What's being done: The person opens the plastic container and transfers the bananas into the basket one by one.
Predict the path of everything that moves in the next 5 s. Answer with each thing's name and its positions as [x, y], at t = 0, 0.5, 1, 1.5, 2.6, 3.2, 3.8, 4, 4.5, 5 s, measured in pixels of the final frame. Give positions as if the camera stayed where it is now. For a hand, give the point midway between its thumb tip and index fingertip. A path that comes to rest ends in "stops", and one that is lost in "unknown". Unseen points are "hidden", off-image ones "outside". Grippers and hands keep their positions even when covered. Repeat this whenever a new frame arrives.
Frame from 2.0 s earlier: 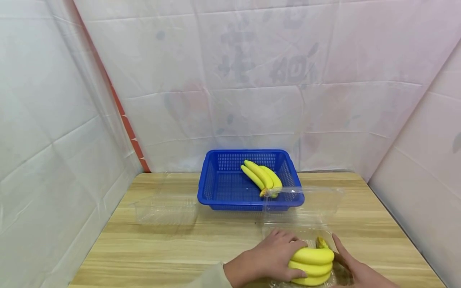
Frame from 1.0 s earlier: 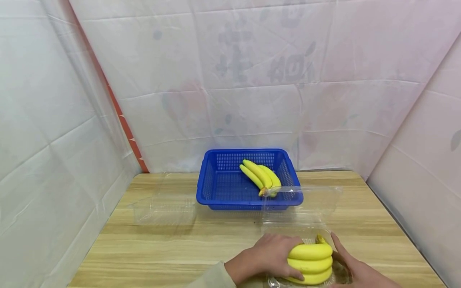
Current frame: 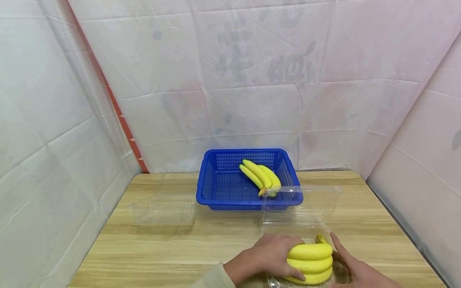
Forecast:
bunch of yellow bananas: [310, 262] [311, 261] [312, 258] [313, 252] [297, 238] [293, 234] [284, 228] [281, 226] [272, 219] [253, 194]
clear plastic clamshell container: [303, 230] [303, 229] [302, 228] [301, 224] [305, 268] [305, 263] [304, 255] [305, 252] [302, 240] [300, 237]
left hand: [313, 268] [312, 268] [314, 265] [313, 256] [299, 244] [293, 240] [284, 234] [281, 233] [270, 227] [252, 203]

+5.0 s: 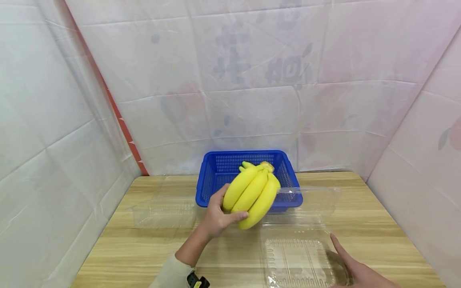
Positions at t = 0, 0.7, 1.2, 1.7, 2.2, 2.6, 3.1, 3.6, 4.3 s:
bunch of yellow bananas: [251, 195] [242, 178] [236, 171] [233, 177] [233, 181] [234, 185] [235, 185] [231, 186] [231, 186]
left hand: [251, 204] [242, 183] [237, 174] [235, 181] [232, 187] [229, 186] [232, 181] [238, 181] [267, 226]

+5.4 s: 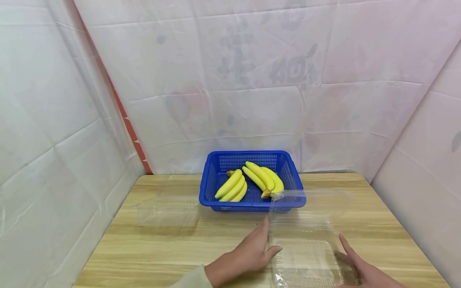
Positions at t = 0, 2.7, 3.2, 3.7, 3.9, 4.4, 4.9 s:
clear plastic clamshell container: [306, 238] [337, 226] [337, 223] [334, 219] [333, 217] [332, 214] [332, 209]
left hand: [279, 233] [319, 225] [320, 231] [318, 229] [317, 229] [317, 227] [316, 223]
right hand: [348, 258] [386, 243] unknown

